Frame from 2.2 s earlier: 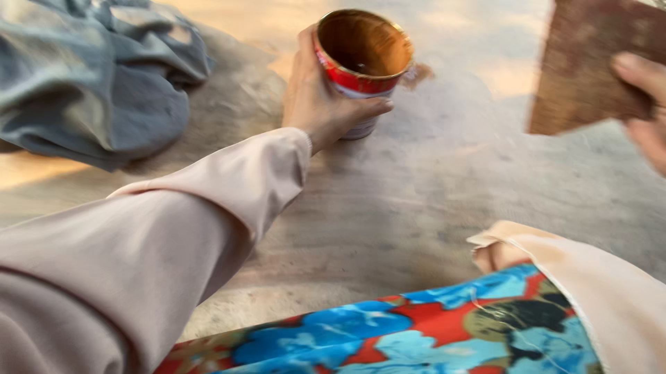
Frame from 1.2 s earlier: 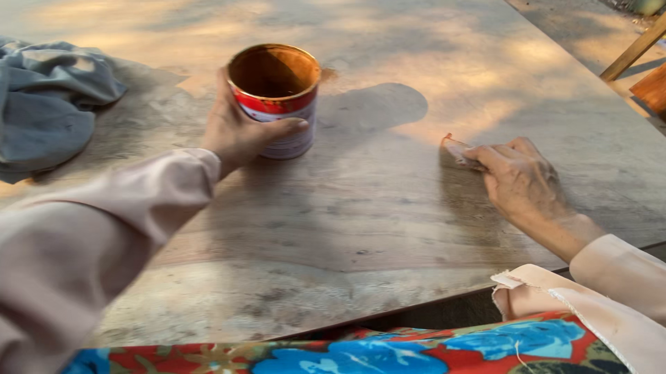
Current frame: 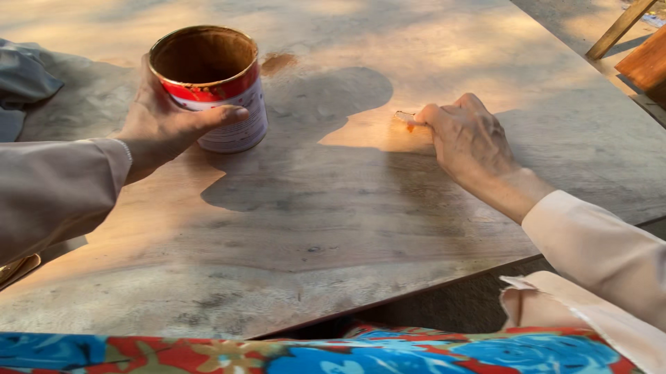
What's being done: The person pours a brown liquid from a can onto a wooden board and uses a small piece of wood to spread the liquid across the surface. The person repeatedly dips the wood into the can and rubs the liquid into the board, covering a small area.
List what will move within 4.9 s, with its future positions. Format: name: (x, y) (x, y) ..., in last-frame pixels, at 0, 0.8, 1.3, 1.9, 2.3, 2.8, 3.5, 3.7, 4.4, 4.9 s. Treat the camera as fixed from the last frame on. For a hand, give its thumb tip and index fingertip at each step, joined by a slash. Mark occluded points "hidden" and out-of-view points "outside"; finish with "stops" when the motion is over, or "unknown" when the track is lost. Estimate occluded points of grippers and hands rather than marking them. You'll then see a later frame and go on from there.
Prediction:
flat brown wooden scraper: (414, 118) (426, 115) (438, 111) (437, 104) (440, 129) (446, 135) (450, 126) (463, 111) (446, 104) (455, 102)
left hand: (254, 111)/(194, 34) (256, 115)/(194, 43) (257, 119)/(197, 47) (253, 122)/(191, 54) (252, 122)/(192, 52) (250, 122)/(193, 53) (253, 121)/(196, 54) (252, 121)/(192, 54) stops
right hand: (430, 127)/(423, 125) (442, 120)/(437, 109) (461, 116)/(453, 106) (457, 104)/(452, 86) (457, 125)/(446, 106) (470, 144)/(458, 137) (473, 127)/(464, 111) (470, 108)/(466, 83) (463, 108)/(459, 103) (466, 100)/(459, 88)

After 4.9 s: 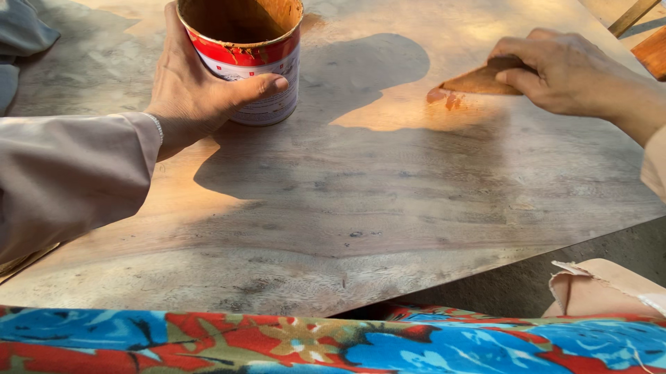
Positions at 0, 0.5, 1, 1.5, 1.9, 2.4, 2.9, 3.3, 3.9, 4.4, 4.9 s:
open red and white can: (245, 57) (243, 58) (243, 53) (243, 54) (244, 54) (243, 59) (242, 54) (244, 51) (274, 44) (329, 68) (337, 71)
flat brown wooden scraper: (487, 79) (489, 94) (483, 95) (484, 85) (491, 112) (503, 104) (482, 90) (463, 102) (498, 8) (415, 56) (418, 57)
left hand: (276, 92)/(214, 2) (276, 91)/outside (277, 91)/(214, 11) (279, 88)/(215, 6) (282, 87)/(217, 1) (278, 90)/outside (283, 86)/outside (287, 84)/outside (306, 96)/outside (324, 140)/outside (338, 147)/outside
right hand: (500, 78)/(493, 63) (503, 103)/(494, 92) (499, 102)/(487, 95) (503, 89)/(496, 81) (507, 113)/(497, 103) (517, 111)/(509, 101) (495, 88)/(489, 74) (474, 97)/(474, 82) outside (416, 48)/(411, 24) (409, 41)/(412, 31)

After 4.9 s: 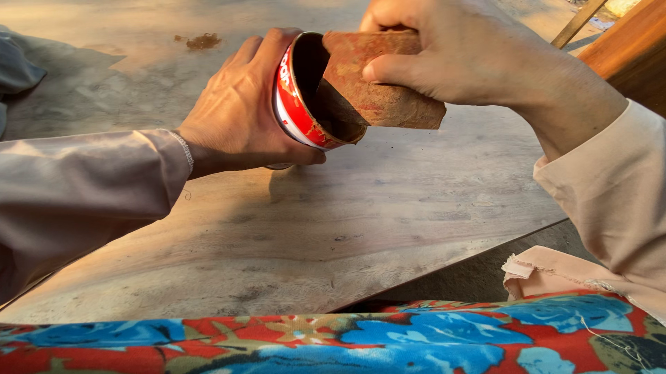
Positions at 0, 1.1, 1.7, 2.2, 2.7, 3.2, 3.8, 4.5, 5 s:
flat brown wooden scraper: (381, 81) (485, 112) (467, 114) (438, 120) (442, 125) (441, 120) (452, 112) (432, 112) (426, 123)
left hand: (318, 162)/(304, 36) (343, 122)/(308, 28) (331, 127)/(285, 39) (332, 127)/(284, 41) (334, 125)/(284, 37) (334, 126)/(283, 40) (331, 128)/(281, 42) (335, 126)/(283, 40) (336, 126)/(286, 36)
right hand: (372, 69)/(374, 60) (499, 113)/(499, 105) (477, 117)/(482, 110) (457, 127)/(456, 123) (460, 132)/(461, 127) (459, 127)/(463, 125) (464, 123)/(465, 120) (445, 119)/(450, 111) (448, 131)/(449, 125)

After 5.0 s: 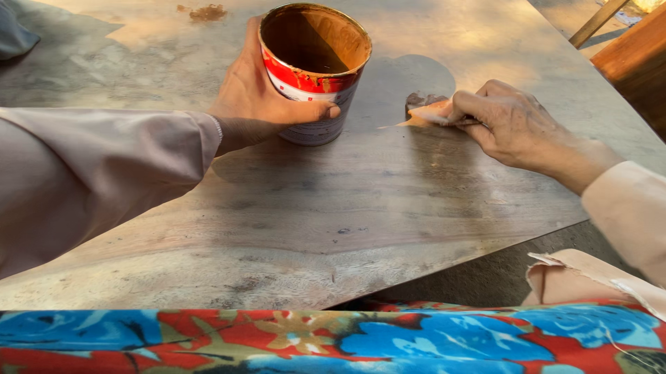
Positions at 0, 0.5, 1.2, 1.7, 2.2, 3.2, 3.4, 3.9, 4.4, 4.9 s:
open red and white can: (313, 74) (313, 75) (311, 74) (312, 74) (313, 73) (309, 75) (289, 77) (174, 34) (260, 46) (323, 37)
flat brown wooden scraper: (439, 113) (438, 117) (449, 91) (476, 90) (441, 94) (442, 156) (500, 94) (385, 109) (454, 72) (441, 48)
left hand: (345, 111)/(297, 9) (340, 111)/(292, 14) (345, 111)/(296, 7) (344, 112)/(292, 11) (345, 109)/(294, 12) (343, 105)/(290, 3) (320, 99)/(271, 13) (227, 27)/outside (283, 101)/outside (318, 80)/(320, 22)
right hand: (462, 123)/(463, 117) (469, 125)/(460, 118) (460, 95)/(465, 93) (479, 83)/(483, 75) (446, 104)/(441, 94) (474, 134)/(475, 127) (510, 82)/(512, 73) (403, 96)/(398, 85) (482, 39)/(479, 29) (459, 15)/(465, 15)

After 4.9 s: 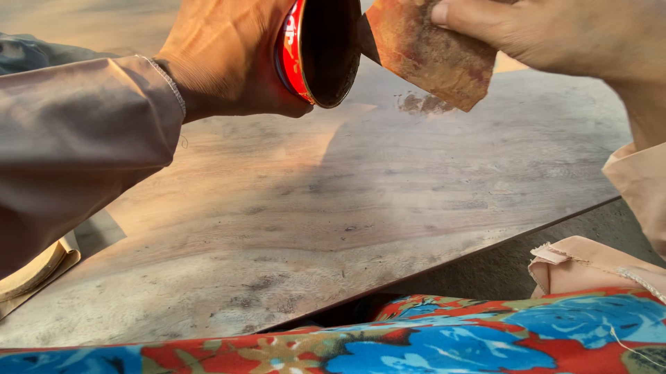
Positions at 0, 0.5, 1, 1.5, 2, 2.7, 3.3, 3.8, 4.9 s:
open red and white can: (315, 50) (324, 49) (332, 53) (380, 48) (346, 68) (328, 63) (319, 62) stops
flat brown wooden scraper: (429, 50) (391, 57) (437, 41) (587, 11) (475, 101) (465, 104) (436, 111) (457, 110) (478, 93)
left hand: (315, 89)/(311, 37) (317, 103)/outside (346, 107)/outside (401, 80)/outside (372, 104)/(343, 3) (353, 100)/(324, 7) (348, 98)/(312, 2) (347, 96)/(313, 2) (343, 94)/outside
right hand: (441, 17)/(448, 16) (380, 39)/(391, 30) outside outside (485, 110)/(486, 101) (474, 116)/(476, 112) (463, 117)/(466, 116) (478, 124)/(478, 119) (482, 85)/(488, 75)

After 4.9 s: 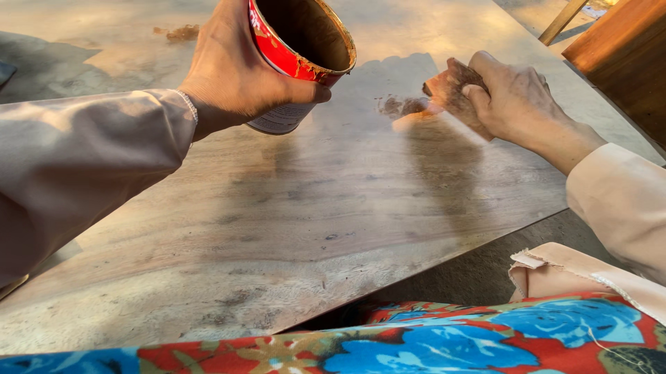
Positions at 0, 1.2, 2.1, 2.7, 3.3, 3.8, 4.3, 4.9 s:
open red and white can: (297, 61) (283, 62) (283, 63) (296, 63) (291, 68) (292, 66) (294, 64) (288, 65)
flat brown wooden scraper: (458, 98) (451, 89) (453, 89) (434, 93) (444, 109) (444, 101) (451, 95) (417, 88)
left hand: (326, 96)/outside (318, 96)/outside (311, 97)/outside (317, 114)/outside (312, 118)/(278, 1) (315, 115)/(285, 7) (316, 114)/outside (311, 117)/outside
right hand: (461, 89)/(467, 80) (457, 78)/(467, 74) (462, 84)/(459, 73) (448, 93)/(447, 90) (469, 111)/(461, 103) (468, 102)/(468, 96) (458, 93)/(456, 84) (422, 94)/(416, 82)

